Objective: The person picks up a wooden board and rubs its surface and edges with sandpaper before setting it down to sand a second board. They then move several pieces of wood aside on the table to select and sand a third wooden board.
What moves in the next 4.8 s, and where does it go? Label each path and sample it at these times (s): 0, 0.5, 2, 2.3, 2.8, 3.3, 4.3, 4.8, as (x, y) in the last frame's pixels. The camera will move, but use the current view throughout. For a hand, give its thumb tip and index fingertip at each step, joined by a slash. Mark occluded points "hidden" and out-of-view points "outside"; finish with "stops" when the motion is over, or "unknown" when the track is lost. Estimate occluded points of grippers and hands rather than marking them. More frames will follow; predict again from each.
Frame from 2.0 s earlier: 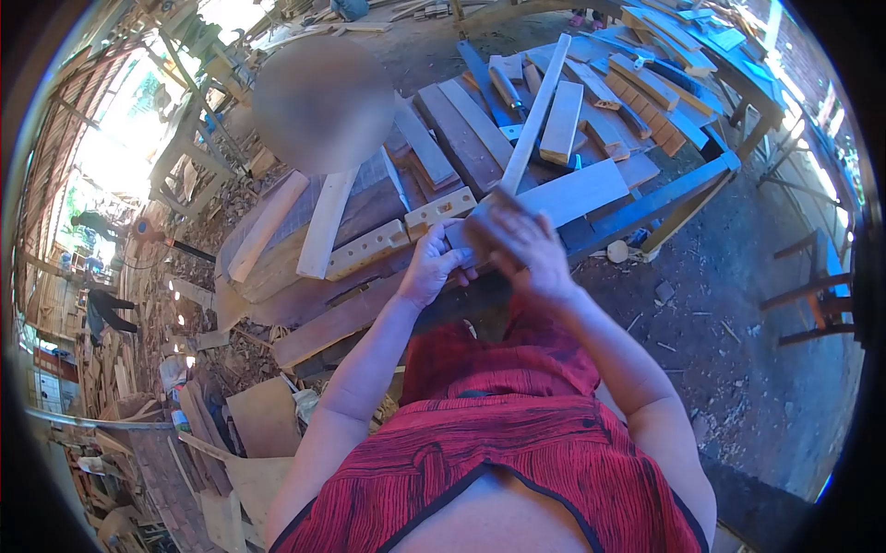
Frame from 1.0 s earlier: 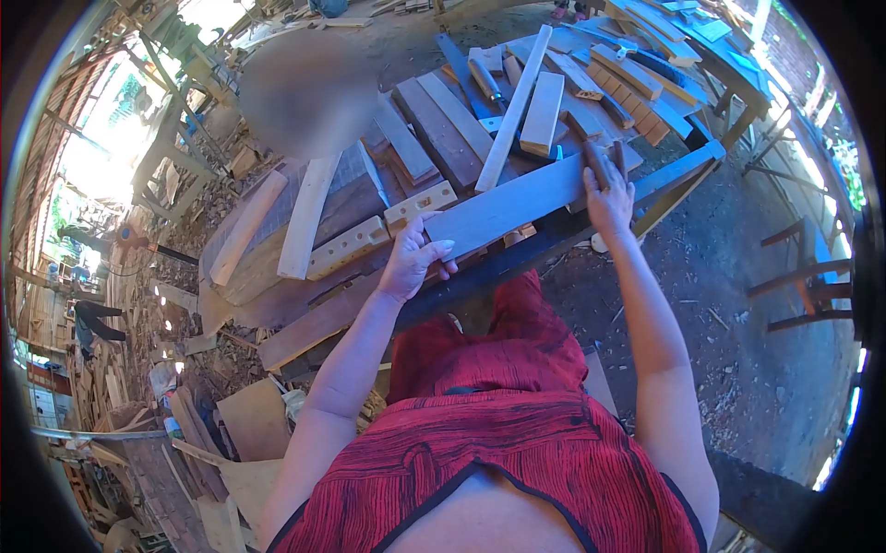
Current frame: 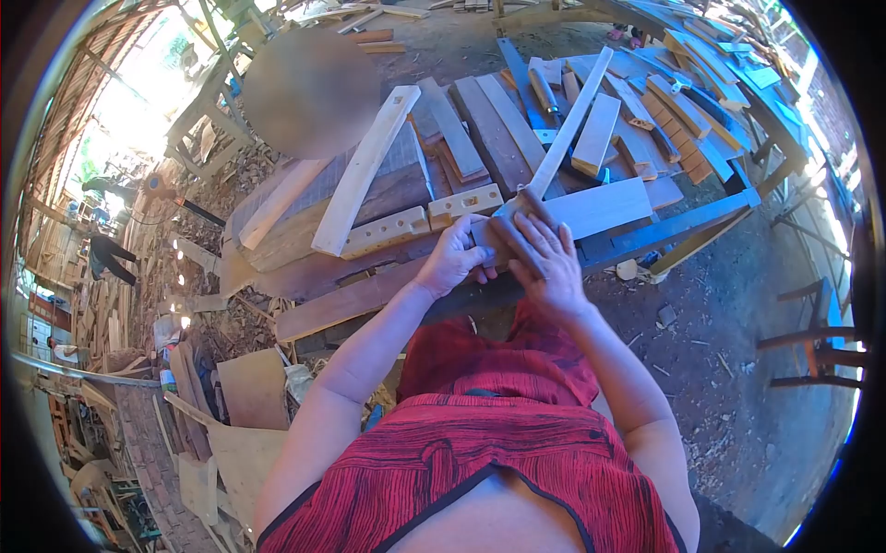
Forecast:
folded brown sandpaper: (523, 228) (569, 207) (632, 188) (525, 215) (534, 218) (625, 204) (509, 221) (547, 207)
pale flat wooden board: (568, 218) (560, 224) (576, 224) (584, 220) (548, 217) (524, 215) (550, 214) (538, 215)
left hand: (493, 250)/(494, 224) (492, 247)/(493, 222) (497, 246)/(495, 231) (493, 238)/(489, 223) (483, 220)/(485, 211) (474, 213)/(484, 200) stops
right hand: (519, 260)/(519, 223) (556, 230)/(566, 196) (604, 206)/(616, 176) (525, 243)/(520, 204) (534, 236)/(530, 203) (612, 212)/(622, 185) (520, 249)/(507, 214) (551, 229)/(543, 198)

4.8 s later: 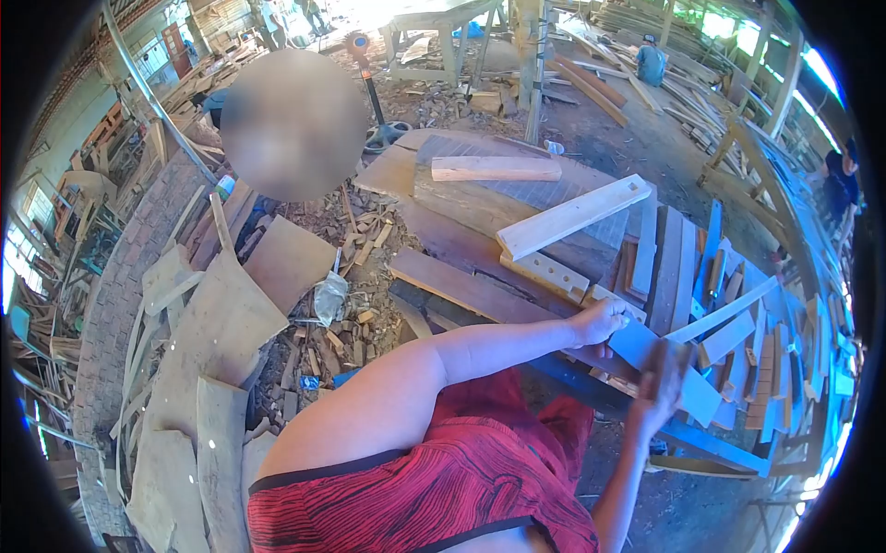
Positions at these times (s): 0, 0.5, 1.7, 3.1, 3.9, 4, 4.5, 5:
folded brown sandpaper: (667, 365) (727, 419) (735, 422) stops
pale flat wooden board: (662, 366) (668, 371) (739, 325) (733, 330) stops
left hand: (625, 320)/(633, 324) (629, 323)/(634, 326) (724, 323)/(721, 324) (694, 316)/(672, 296) (696, 299)/(671, 286) (696, 294)/(671, 285) (693, 295)/(678, 287) (686, 318)/(670, 284)
right hand: (655, 381)/(671, 357) (722, 418)/(737, 404) stops

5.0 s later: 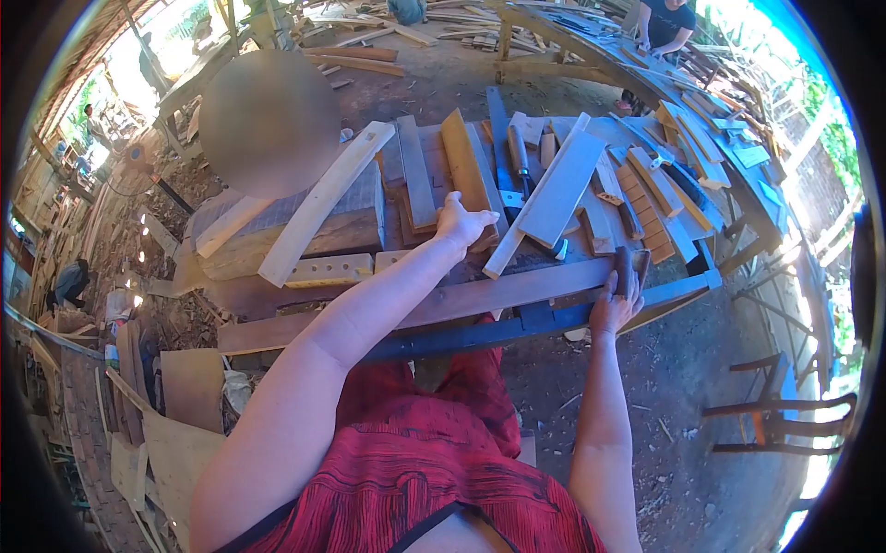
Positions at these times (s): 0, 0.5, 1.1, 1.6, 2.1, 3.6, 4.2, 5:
folded brown sandpaper: (631, 267) (631, 268) (632, 269) (633, 270) (602, 261) (426, 299) (407, 305) (483, 287)
reddish-brown flat wooden board: (468, 177) (469, 177) (477, 171) (523, 225) (521, 298) (513, 279) stops
left hand: (493, 216)/(459, 195) (498, 221)/(467, 206) (492, 192)/(475, 180) (477, 271)/(506, 235) (458, 310)/(487, 296) (383, 267)/(418, 262) (400, 271)/(434, 268) (380, 265)/(423, 263)
right hand: (615, 275)/(623, 255) (614, 275)/(625, 258) (615, 275)/(627, 256) (619, 275)/(633, 262) (592, 273)/(599, 251) (425, 332)/(417, 299) (403, 354)/(390, 315) (482, 329)/(479, 293)

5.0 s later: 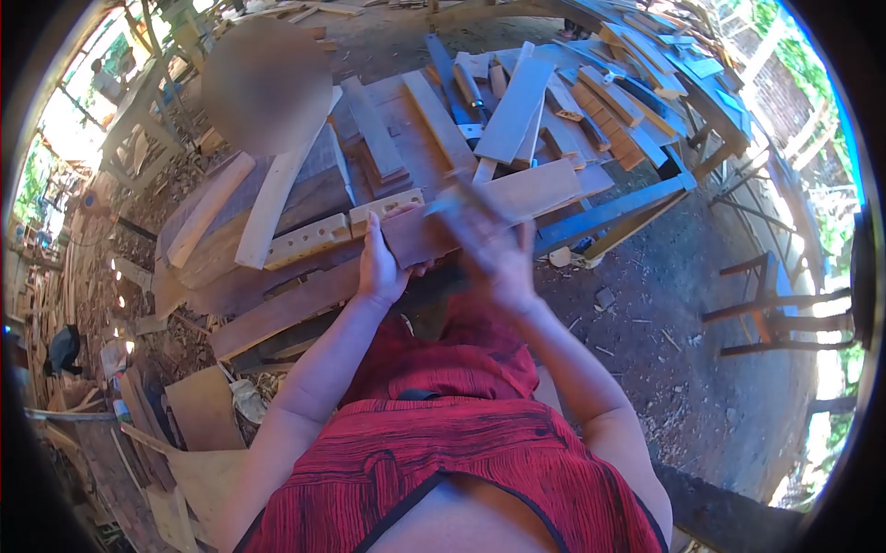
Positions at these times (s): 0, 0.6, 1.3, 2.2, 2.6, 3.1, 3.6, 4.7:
folded brown sandpaper: (464, 214) (416, 231) (413, 241) (505, 195) (434, 234) (491, 206) (580, 172) (573, 162)
left hand: (355, 218)/(398, 206) (377, 230)/(402, 215) (364, 217)/(406, 207) (368, 214)/(414, 209) (366, 216)/(412, 207) (367, 214)/(411, 205) (367, 214)/(415, 209) (397, 221)/(418, 212)
right hand: (473, 258)/(461, 221) (425, 276)/(414, 236) (423, 287)/(408, 245) (510, 227)/(507, 194) (459, 266)/(456, 227) (483, 246)/(485, 207) (564, 192)/(573, 169) (562, 175)/(571, 150)

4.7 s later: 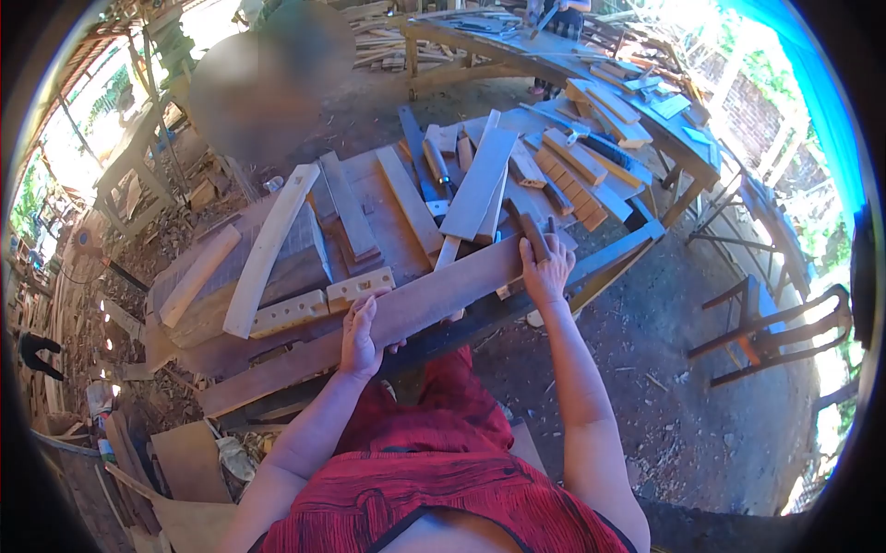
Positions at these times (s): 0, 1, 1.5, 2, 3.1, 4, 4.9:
folded brown sandpaper: (532, 232) (525, 257) (451, 292) (543, 242) (389, 306) (468, 268) (545, 240)
left hand: (367, 301)/(386, 292) (344, 296)/(386, 292) (342, 296)/(384, 290) (346, 297)/(385, 292) (343, 287)/(375, 282) stops
right hand: (522, 246)/(530, 222) (506, 270)/(512, 243) (436, 317)/(441, 280) (520, 252)/(529, 228) (398, 335)/(387, 299) (459, 294)/(459, 259) (525, 249)/(534, 226)

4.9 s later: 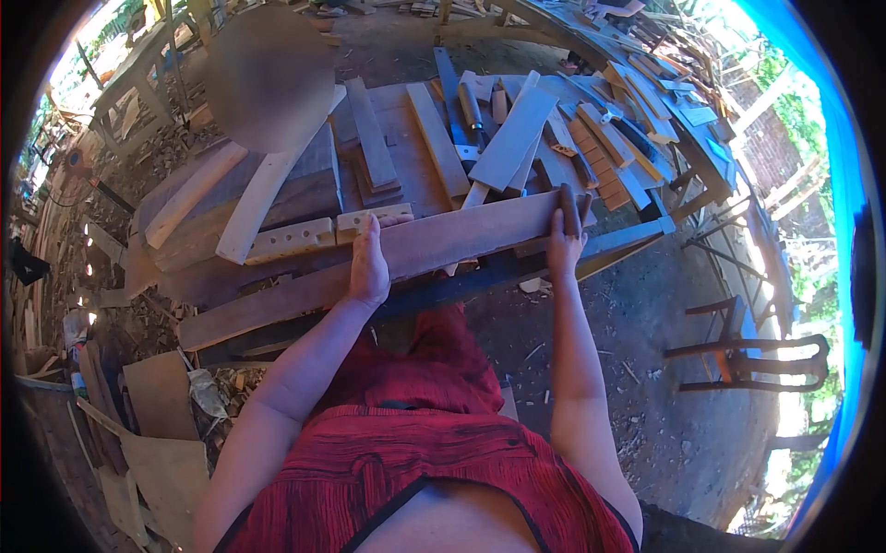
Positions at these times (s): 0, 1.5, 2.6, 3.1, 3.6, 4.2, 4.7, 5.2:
folded brown sandpaper: (574, 209) (565, 214) (405, 232) (569, 198) (524, 205) (420, 256) (506, 218) (566, 192)
right hand: (553, 212)/(565, 192) (537, 219)/(552, 200) (401, 269)/(401, 225) (544, 204)/(558, 180) (510, 227)/(520, 197) (425, 292)/(419, 254) (486, 243)/(498, 209) (544, 203)/(553, 180)

